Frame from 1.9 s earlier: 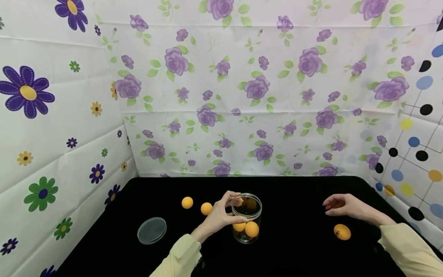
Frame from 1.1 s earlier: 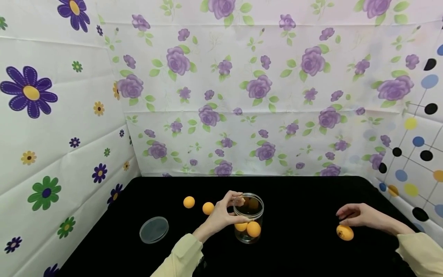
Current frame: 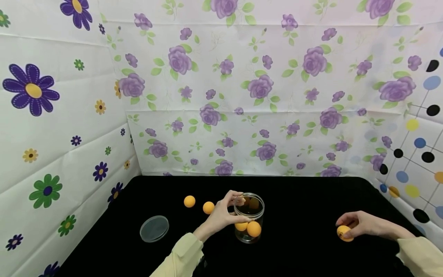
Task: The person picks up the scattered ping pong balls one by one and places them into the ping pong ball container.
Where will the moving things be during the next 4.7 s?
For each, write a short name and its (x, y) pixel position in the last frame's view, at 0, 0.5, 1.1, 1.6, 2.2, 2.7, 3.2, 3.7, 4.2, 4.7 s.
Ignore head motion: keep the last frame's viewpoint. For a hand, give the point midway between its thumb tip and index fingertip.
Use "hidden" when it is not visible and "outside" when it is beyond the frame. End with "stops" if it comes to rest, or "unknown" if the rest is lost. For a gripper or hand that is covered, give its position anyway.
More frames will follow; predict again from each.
orange ping pong ball with logo: (345, 233) (343, 231) (336, 224) (326, 219) (317, 215) (310, 214) (305, 211) (299, 209) (292, 205) (286, 202)
right hand: (337, 226) (336, 226) (329, 219) (319, 213) (310, 210) (303, 209) (298, 206) (293, 203) (286, 201) (280, 198)

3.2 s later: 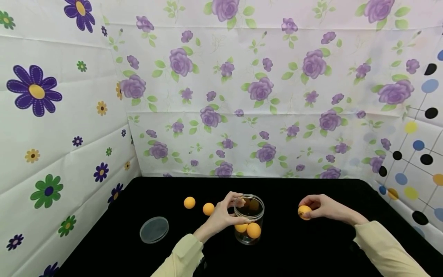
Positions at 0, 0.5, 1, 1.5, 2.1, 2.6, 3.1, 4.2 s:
orange ping pong ball with logo: (305, 212) (298, 210) (292, 206) (286, 203) (276, 198) (268, 195) (260, 196) (250, 215)
right hand: (298, 207) (293, 205) (286, 202) (280, 199) (270, 193) (262, 191) (254, 192) (251, 194)

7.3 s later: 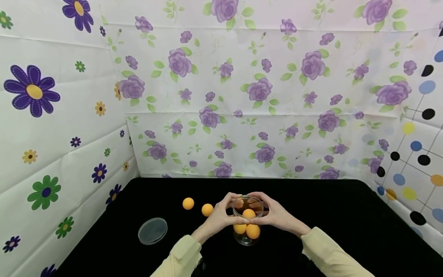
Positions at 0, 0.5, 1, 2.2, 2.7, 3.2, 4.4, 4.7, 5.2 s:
left hand: (241, 205) (241, 205) (238, 202) (209, 191) (199, 187) (192, 189) (189, 195) stops

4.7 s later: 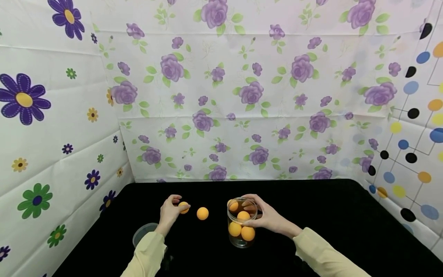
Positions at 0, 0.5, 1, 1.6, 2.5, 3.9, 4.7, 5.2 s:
orange ping pong ball: (183, 208) (184, 207) (183, 208) (183, 208) (184, 203) (214, 190) (229, 192) (234, 194)
left hand: (184, 200) (183, 200) (183, 202) (182, 203) (183, 199) (213, 185) (226, 187) (231, 189)

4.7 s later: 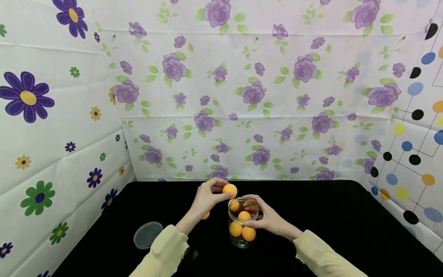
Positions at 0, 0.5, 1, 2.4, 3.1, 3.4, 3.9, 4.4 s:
orange ping pong ball: (230, 192) (235, 194) (239, 198) (241, 229) stops
left hand: (228, 187) (233, 189) (238, 193) (236, 192) (225, 188) (220, 188) (214, 188) (208, 190)

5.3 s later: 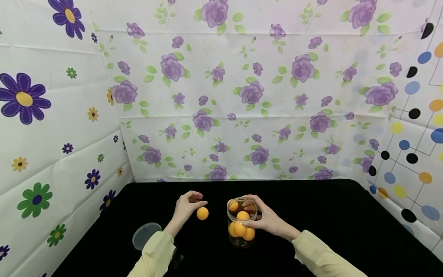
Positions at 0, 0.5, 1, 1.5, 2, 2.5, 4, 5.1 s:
orange ping pong ball: (202, 213) (202, 213) (202, 213) (203, 213) (202, 213) (203, 213) (205, 209) (215, 201)
left hand: (202, 197) (201, 200) (202, 204) (202, 205) (203, 207) (203, 208) (205, 205) (215, 196)

